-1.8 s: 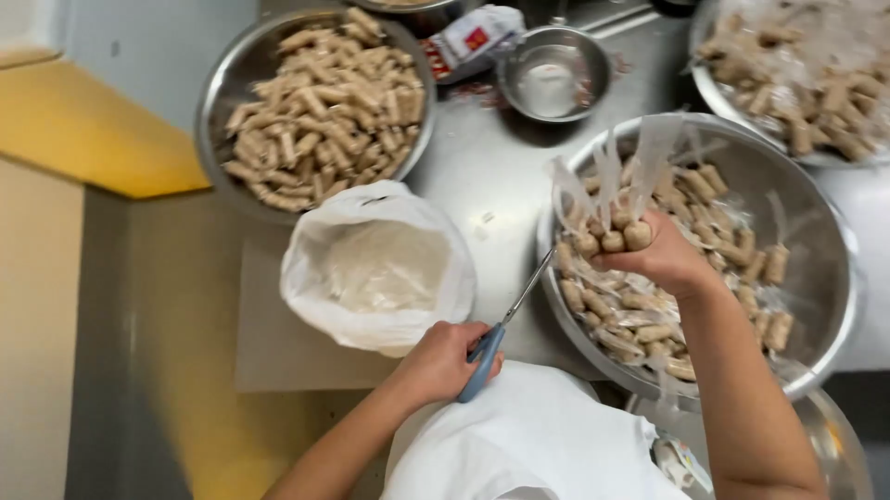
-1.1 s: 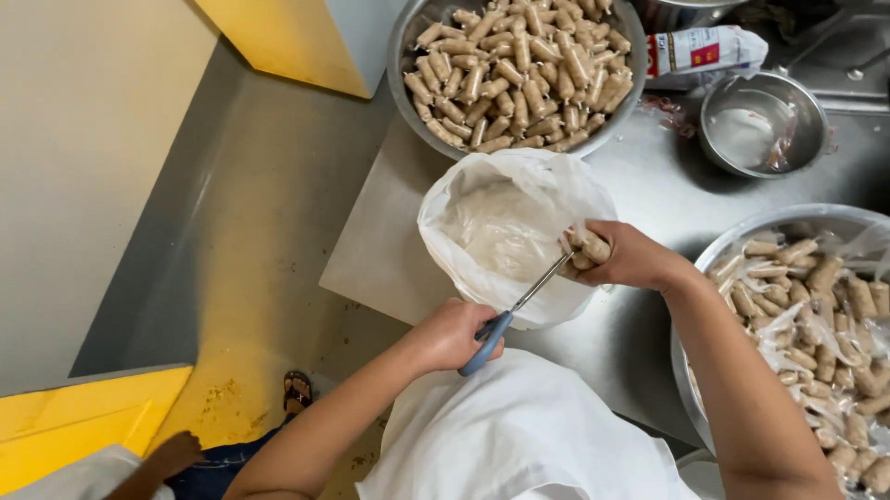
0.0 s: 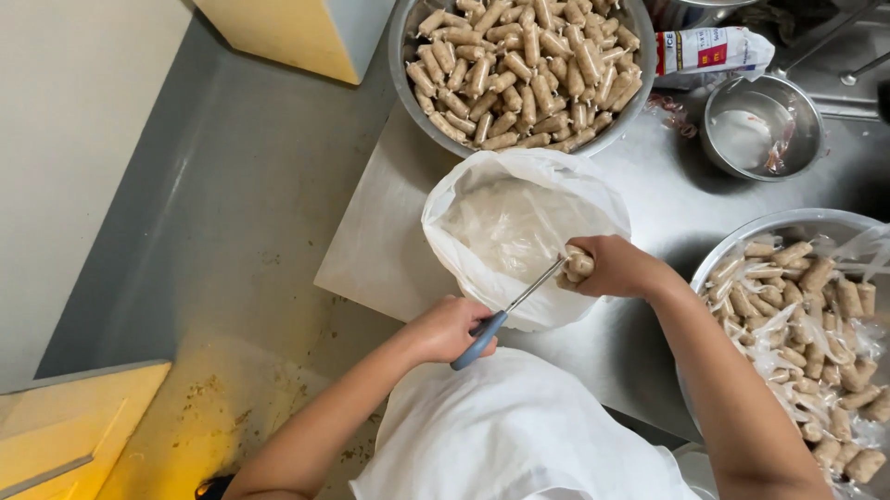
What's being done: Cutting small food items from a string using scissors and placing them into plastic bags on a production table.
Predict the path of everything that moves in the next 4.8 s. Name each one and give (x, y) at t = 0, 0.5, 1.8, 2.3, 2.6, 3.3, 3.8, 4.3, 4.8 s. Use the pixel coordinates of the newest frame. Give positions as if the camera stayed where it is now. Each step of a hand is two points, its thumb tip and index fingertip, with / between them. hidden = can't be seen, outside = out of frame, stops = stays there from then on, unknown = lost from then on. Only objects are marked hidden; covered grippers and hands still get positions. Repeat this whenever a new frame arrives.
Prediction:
blue-handled scissors: (503, 314) (536, 316) (561, 322) (554, 320) (549, 323) (541, 320) (535, 317) (513, 305) (438, 267)
bunch of small sausages: (576, 264) (631, 201) (630, 223) (619, 232) (624, 229) (624, 233) (618, 242) (610, 237) (596, 60)
left hand: (491, 349)/(486, 340) (542, 354)/(548, 357) (574, 351)/(567, 358) (566, 351)/(560, 355) (559, 354)/(556, 361) (551, 345)/(553, 356) (545, 338)/(547, 348) (524, 322)/(527, 336) (457, 275)/(460, 285)
right hand: (579, 296)/(566, 270) (628, 193)/(614, 179) (633, 198)/(630, 223) (622, 210)/(619, 224) (614, 210)/(627, 230) (621, 215)/(625, 235) (619, 218)/(621, 233) (584, 232)/(606, 232) (575, 75)/(621, 52)

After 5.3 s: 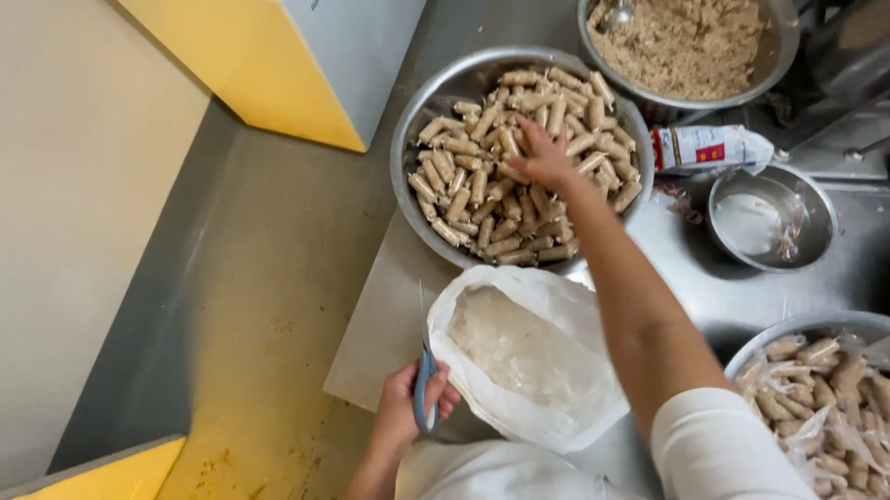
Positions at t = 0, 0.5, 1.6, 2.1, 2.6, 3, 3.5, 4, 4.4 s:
blue-handled scissors: (426, 358) (458, 301) (622, 288) (594, 357) (635, 393) (671, 415) (689, 423) (735, 497) outside
white plastic bag: (527, 356) (545, 362) (536, 334) stops
bunch of small sausages: hidden hidden hidden (879, 488) outside outside outside outside outside
left hand: (447, 370)/(451, 374) (481, 323)/(464, 299) (590, 317)/(609, 279) (596, 388)/(588, 350) (634, 425)/(631, 390) (664, 440)/(671, 408) (682, 447)/(686, 411) outside/(754, 483) outside
right hand: (508, 160)/(516, 115) (605, 376)/(608, 346) (753, 467)/(756, 438) (887, 494)/outside outside (875, 472)/outside outside outside outside

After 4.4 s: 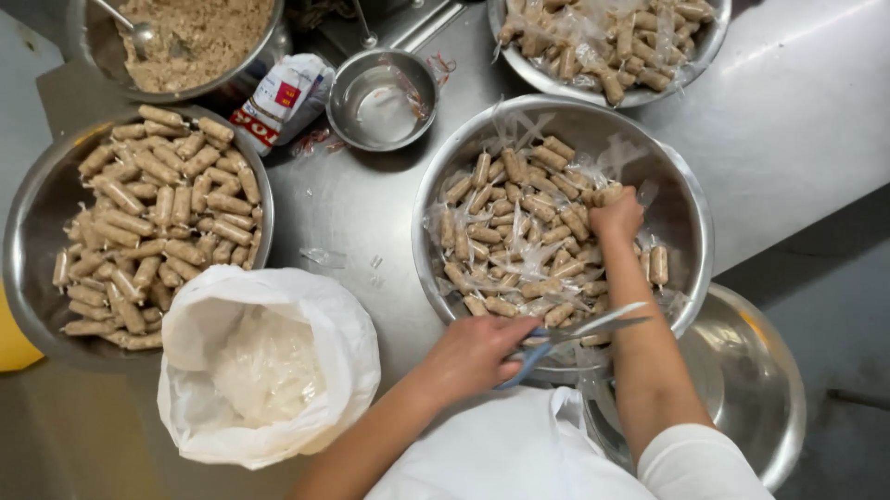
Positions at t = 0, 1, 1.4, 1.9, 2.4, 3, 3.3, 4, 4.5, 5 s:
blue-handled scissors: (551, 339) (265, 467) (254, 482) (247, 491) (245, 498) (272, 474) (235, 489) (250, 490) (251, 480) (256, 476)
bunch of small sausages: (606, 197) (306, 343) (291, 359) (286, 366) (289, 350) (273, 379) (277, 360) (241, 336) (254, 339) (257, 338)
left hand: (523, 367)/(537, 323) outside/(284, 499) outside outside outside outside/(292, 499) outside outside outside/(292, 495) outside/(295, 495)
right hand: (599, 211)/(620, 197) (320, 379)/(297, 354) (311, 390)/(291, 365) (299, 398)/(287, 369) (299, 341)/(274, 334) (274, 363)/(241, 364) (276, 358)/(244, 356) (219, 341)/(219, 319) (228, 339)/(236, 320) (233, 338)/(240, 323)

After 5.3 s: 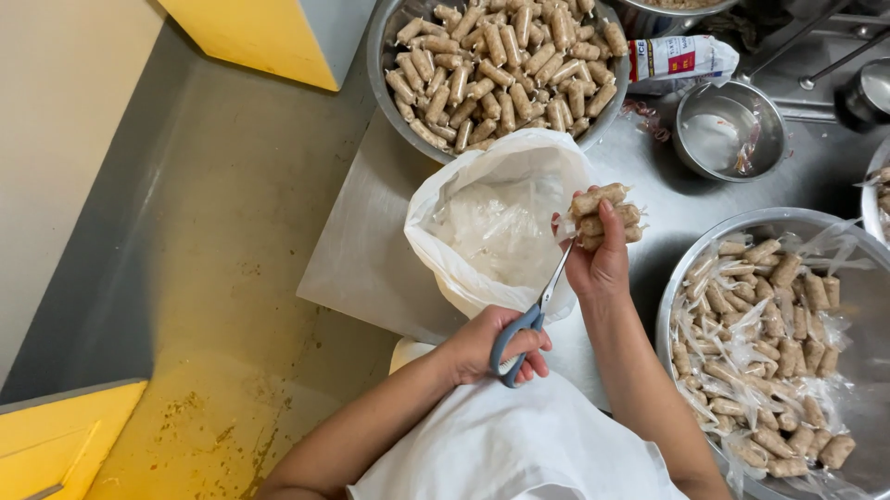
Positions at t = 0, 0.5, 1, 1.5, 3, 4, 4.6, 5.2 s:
blue-handled scissors: (537, 308) (528, 300) (523, 303) (514, 304) (614, 292) (667, 308) (678, 312) (665, 321)
bunch of small sausages: hidden hidden hidden hidden (807, 314) outside (859, 355) (822, 341)
left hand: (547, 338)/(547, 349) (538, 325)/(547, 337) (533, 325)/(537, 335) (525, 324)/(528, 335) (625, 315)/(624, 322) (678, 329)/(670, 334) (692, 336)/(677, 337) (677, 348)/(664, 346)
right hand: (604, 200)/(594, 191) (588, 206)/(596, 202) (589, 206)/(612, 204) (582, 215)/(615, 212) (797, 317)/(816, 320) (887, 331)/(889, 342) (840, 354)/(869, 353) (799, 350)/(821, 346)

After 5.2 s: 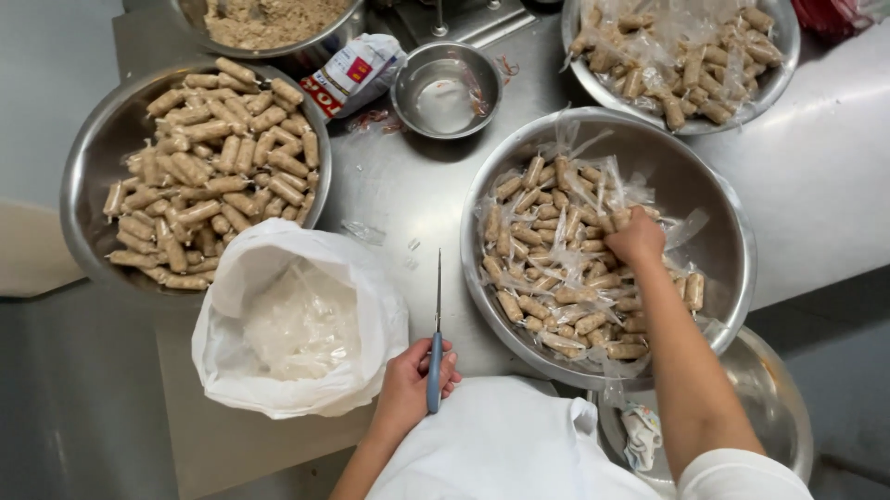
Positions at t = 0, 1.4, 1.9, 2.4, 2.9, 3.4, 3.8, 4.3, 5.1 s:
blue-handled scissors: (437, 335) (361, 377) (332, 388) (279, 417) (281, 416) (287, 419) stops
bunch of small sausages: (623, 219) (811, 231) (419, 255) (323, 313) (327, 318) (318, 317) (312, 321) (320, 322) (334, 326)
left hand: (454, 355)/(453, 354) (377, 402)/(378, 395) (344, 430)/(342, 404) (290, 457)/(290, 450) (295, 450)/(297, 447) (302, 455)/(299, 452) (302, 459)/(296, 455) (296, 467)/(294, 460) (296, 454)/(306, 451)
right hand: (611, 239)/(627, 222) (782, 214)/(815, 219) (418, 278)/(401, 246) (330, 341)/(319, 319) (347, 332)/(326, 316) (343, 323)/(324, 312) (337, 320)/(322, 312) (345, 320)/(331, 309) (361, 321)/(346, 312)

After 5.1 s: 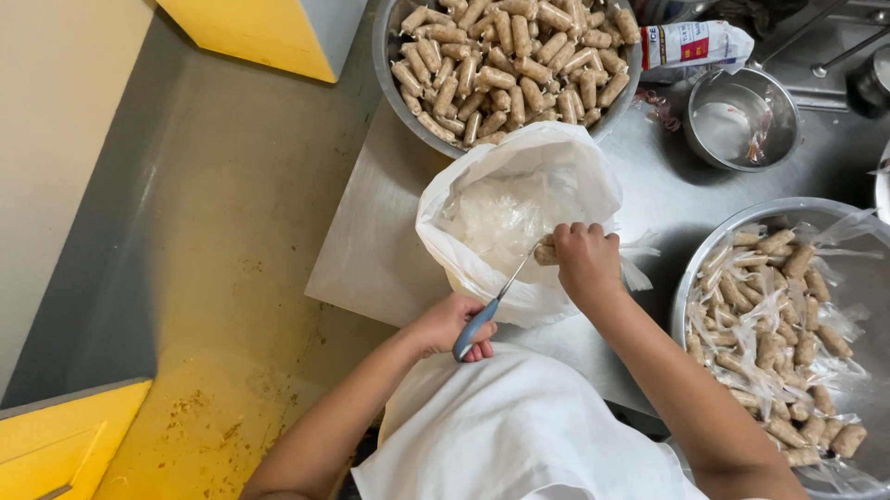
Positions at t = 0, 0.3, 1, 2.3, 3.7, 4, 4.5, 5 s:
blue-handled scissors: (495, 301) (497, 302) (574, 322) (558, 290) (553, 293) (548, 291) (543, 290) (574, 225)
bunch of small sausages: (548, 250) (557, 248) (645, 184) (622, 204) (615, 215) (632, 214) (636, 223) (626, 249)
left hand: (496, 330)/(493, 333) (496, 335)/(493, 338) (578, 359)/(582, 364) (565, 313)/(577, 327) (565, 321)/(568, 326) (558, 316)/(564, 327) (553, 313)/(557, 323) (577, 244)/(566, 213)
right hand: (576, 261)/(570, 246) (586, 259)/(579, 243) (642, 188)/(631, 168) (629, 204)/(619, 189) (625, 211)/(613, 197) (644, 207)/(635, 197) (644, 215)/(640, 206) (620, 241)/(618, 226)

